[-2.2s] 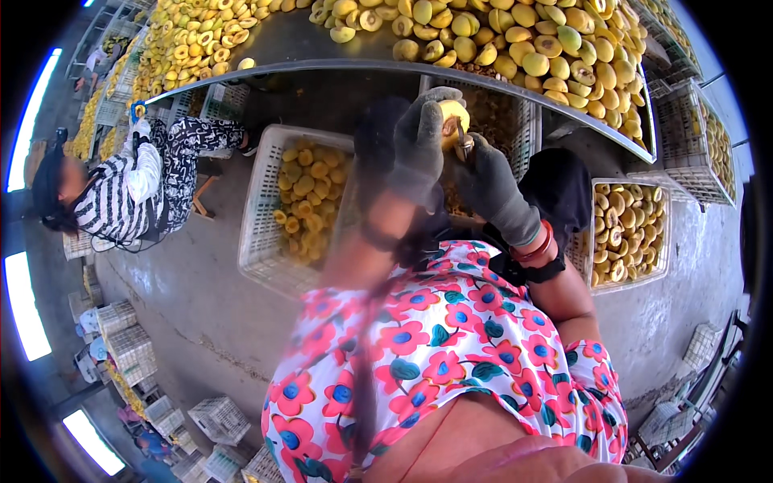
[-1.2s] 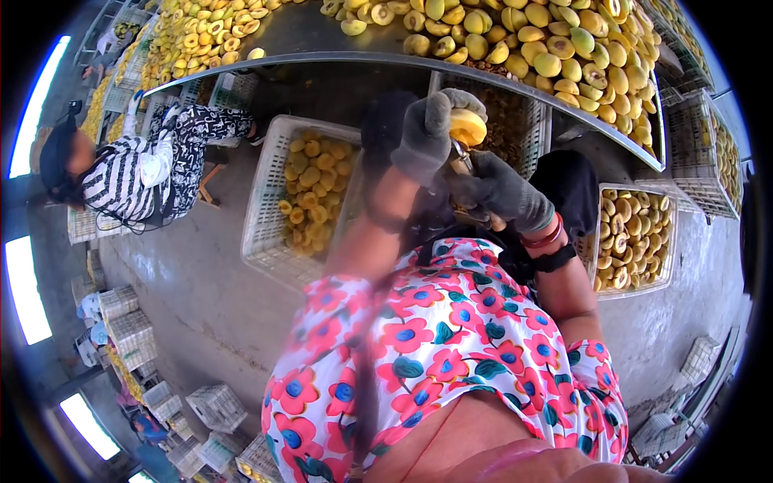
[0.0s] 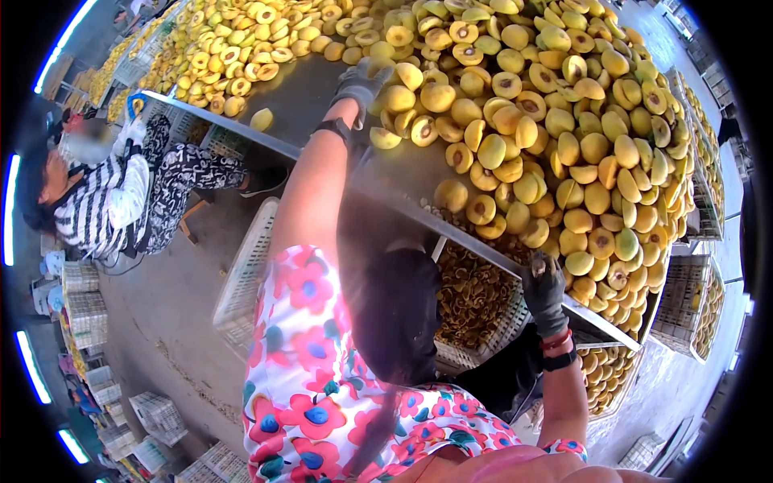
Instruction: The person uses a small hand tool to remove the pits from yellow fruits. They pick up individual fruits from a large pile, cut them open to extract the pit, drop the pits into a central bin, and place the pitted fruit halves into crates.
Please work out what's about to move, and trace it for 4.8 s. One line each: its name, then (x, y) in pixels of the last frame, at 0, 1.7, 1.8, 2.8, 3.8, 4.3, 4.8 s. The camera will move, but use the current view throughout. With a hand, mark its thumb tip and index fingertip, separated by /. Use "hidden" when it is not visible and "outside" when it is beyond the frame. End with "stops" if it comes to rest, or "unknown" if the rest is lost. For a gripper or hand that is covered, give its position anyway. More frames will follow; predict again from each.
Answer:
small pitting knife: (539, 264) (535, 291) (534, 290) (538, 257) (548, 365) (504, 366) (508, 404)
yellow peach half: hidden hidden hidden (489, 122) (508, 367) (509, 391) (509, 399)
left hand: (389, 71)/(368, 55) (385, 35)/(377, 27) (382, 38)/(375, 29) (502, 133)/(492, 105) (516, 378)/(523, 341) (505, 396)/(515, 364) (514, 417)/(514, 380)
right hand: (527, 268)/(536, 256) (528, 288)/(533, 280) (528, 287)/(533, 279) (529, 261)/(533, 257) (530, 365)/(541, 358) (483, 375)/(490, 363) (482, 407)/(487, 401)

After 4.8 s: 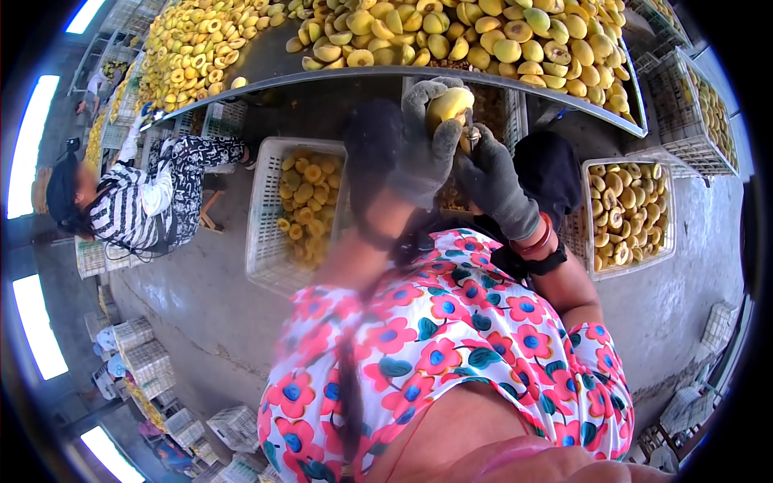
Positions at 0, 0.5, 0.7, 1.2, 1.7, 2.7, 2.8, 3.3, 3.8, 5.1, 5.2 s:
small pitting knife: (470, 134) (466, 133) (465, 133) (457, 136) (443, 151) (445, 153) (444, 151) (447, 126) (504, 103) (453, 128) (450, 130)
yellow peach half: (449, 109) (446, 108) (447, 108) (447, 110) (436, 122) (436, 120) (415, 114) (418, 117) hidden hidden hidden
left hand: (470, 127)/(442, 91) (466, 133)/(447, 93) (468, 128)/(451, 94) (463, 130)/(452, 96) (405, 92)/(445, 107) (399, 81)/(442, 102) (374, 85)/(421, 99) (383, 93)/(417, 96) (309, 153)/(294, 152) (414, 87)/(409, 75) (421, 96)/(415, 83)
right hand: (447, 149)/(442, 133) (447, 152)/(444, 141) (450, 135)/(446, 126) (444, 145)/(442, 143) (426, 180)/(425, 172) (436, 172)/(435, 153) (441, 170)/(439, 150) (439, 136)/(441, 108) (493, 112)/(498, 96) (444, 144)/(448, 126) (439, 147)/(445, 127)

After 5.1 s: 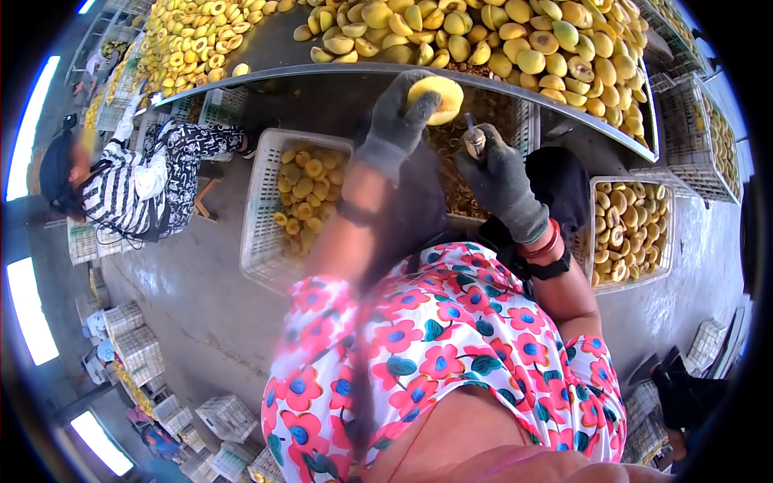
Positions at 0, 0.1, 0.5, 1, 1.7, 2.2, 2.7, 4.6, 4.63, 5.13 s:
small pitting knife: (475, 140) (472, 143) (467, 170) (465, 163) (470, 162) (475, 158) (474, 170) (527, 131) (530, 133) (509, 154)
yellow peach half: (436, 99) (445, 114) (456, 141) (465, 136) (474, 134) (476, 130) (483, 139) hidden hidden hidden
yellow peach half: hidden hidden hidden hidden hidden hidden hidden (502, 143) (500, 141) (475, 139)
left hand: (441, 96)/(435, 80) (449, 108)/(441, 91) (440, 143)/(450, 117) (454, 131)/(462, 117) (464, 123)/(470, 116) (463, 118)/(469, 113) (472, 128)/(482, 122) (499, 167)/(496, 126) (494, 159)/(488, 119) (478, 134)/(474, 112)
right hand: (464, 156)/(469, 138) (459, 159)/(467, 139) (448, 179)/(458, 166) (455, 186)/(445, 168) (458, 184)/(448, 166) (461, 178)/(464, 157) (462, 195)/(459, 192) (516, 138)/(502, 138) (517, 140)/(503, 137) (494, 167)/(501, 149)

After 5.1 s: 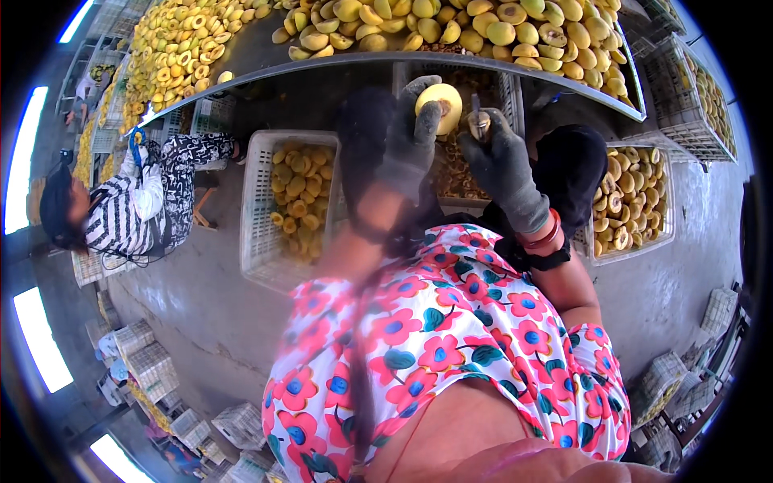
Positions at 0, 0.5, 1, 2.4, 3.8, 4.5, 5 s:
small pitting knife: (478, 121) (460, 139) (450, 158) (450, 136) (551, 79) (456, 122) (450, 125)
yellow peach half: (440, 109) (449, 113) (454, 128) hidden hidden hidden hidden
yellow peach half: hidden hidden hidden hidden (425, 111) (413, 100) (425, 100)
left hand: (440, 103)/(436, 84) (421, 108)/(449, 94) (435, 115)/(462, 113) (386, 43)/(355, 38) (423, 105)/(424, 92) (420, 101)/(406, 75) (439, 114)/(423, 79)
right hand: (464, 136)/(469, 117) (444, 156)/(439, 142) (440, 172)/(436, 171) (448, 146)/(448, 146) (506, 66)/(520, 62) (450, 163)/(441, 128) (437, 145)/(434, 124)

